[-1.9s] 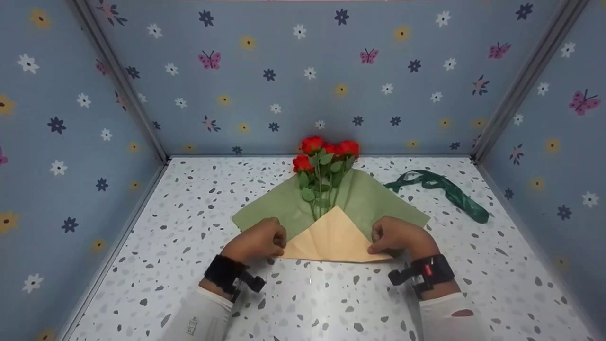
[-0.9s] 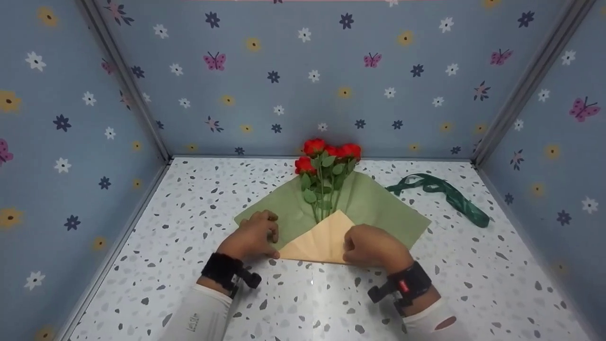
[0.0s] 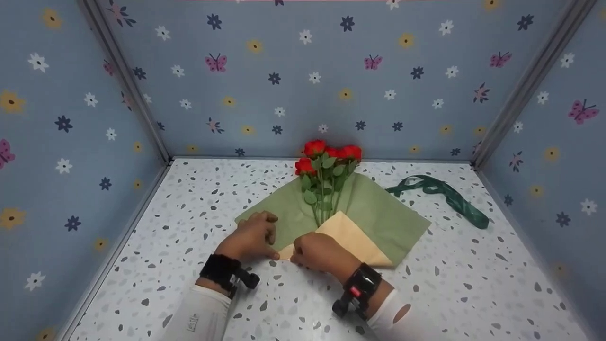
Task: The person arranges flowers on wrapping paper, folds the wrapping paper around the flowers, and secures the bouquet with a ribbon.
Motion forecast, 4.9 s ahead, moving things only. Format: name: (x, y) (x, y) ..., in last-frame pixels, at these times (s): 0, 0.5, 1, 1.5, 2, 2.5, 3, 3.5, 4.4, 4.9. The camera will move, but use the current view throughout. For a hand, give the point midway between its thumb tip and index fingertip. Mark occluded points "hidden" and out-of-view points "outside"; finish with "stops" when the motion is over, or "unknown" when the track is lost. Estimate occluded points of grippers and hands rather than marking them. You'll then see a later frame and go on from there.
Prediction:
green and tan wrapping paper: (333, 224) (334, 225) (334, 226) (333, 226) (333, 227) (334, 227) (333, 226) (335, 225) (340, 223) (348, 217)
left hand: (268, 247) (268, 247) (268, 247) (268, 247) (268, 247) (251, 240) (246, 208) (245, 211) (291, 212) (327, 238)
right hand: (290, 254) (321, 255) (347, 262) (378, 260) (389, 261) (389, 261) (376, 248) (358, 251) stops

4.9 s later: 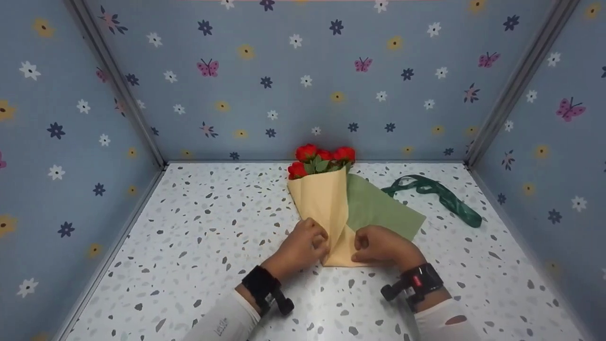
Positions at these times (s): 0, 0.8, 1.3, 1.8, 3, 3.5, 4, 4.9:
left hand: (320, 239) (322, 248) (313, 245) (311, 251) (303, 232) (293, 211) (290, 187) (287, 192)
right hand: (350, 251) (328, 240) (331, 245) (327, 244) (325, 248) stops

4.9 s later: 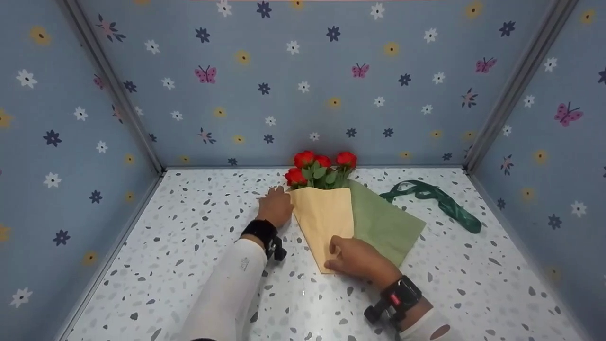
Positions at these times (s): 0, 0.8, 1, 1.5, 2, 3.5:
left hand: (285, 198) (300, 236) (301, 244) (307, 257) (315, 252) (315, 252)
right hand: (322, 255) (324, 256) (325, 250) (325, 248) (332, 242) (388, 232)

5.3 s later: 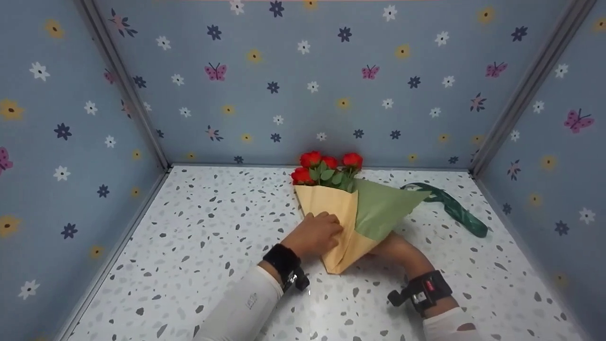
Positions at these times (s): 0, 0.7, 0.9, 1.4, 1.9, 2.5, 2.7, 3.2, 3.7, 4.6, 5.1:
green and tan wrapping paper: (344, 221) (331, 215) (331, 215) (325, 208) (317, 212) stops
left hand: (332, 231) (329, 247) (328, 255) (316, 276) (314, 239) (314, 243) stops
right hand: (348, 235) (337, 232) (336, 233) (328, 243) (323, 247) (328, 252) (330, 256) (332, 263) (330, 260) (336, 205) (338, 189)

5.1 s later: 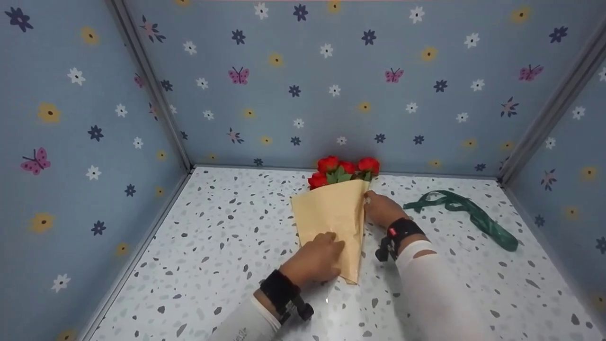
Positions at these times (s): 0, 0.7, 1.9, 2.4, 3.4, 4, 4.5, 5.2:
right hand: (358, 195) (356, 190) (352, 241) (349, 268) (351, 268) (352, 257) (351, 254) (348, 247)

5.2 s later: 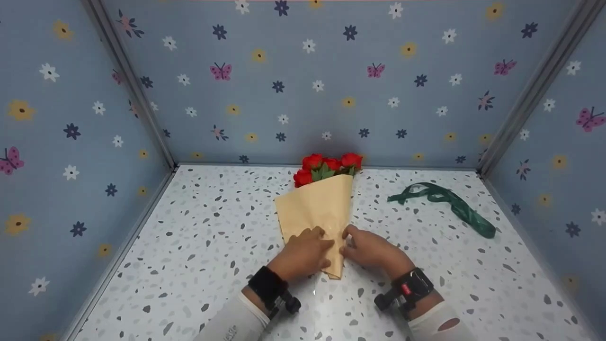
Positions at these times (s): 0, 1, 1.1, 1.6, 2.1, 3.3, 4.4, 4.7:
green and tan wrapping paper: (317, 216) (313, 216) (309, 216) (277, 217) (213, 213) (192, 217) stops
bunch of red roses: (326, 169) (325, 170) (322, 170) (294, 169) (220, 167) (198, 165) stops
left hand: (326, 248) (330, 239) (326, 239) (295, 238) (239, 228) (279, 218) (291, 238) (291, 239)
right hand: (334, 240) (346, 224) (345, 225) (344, 226) (343, 227) (343, 229) (443, 202) (451, 212)

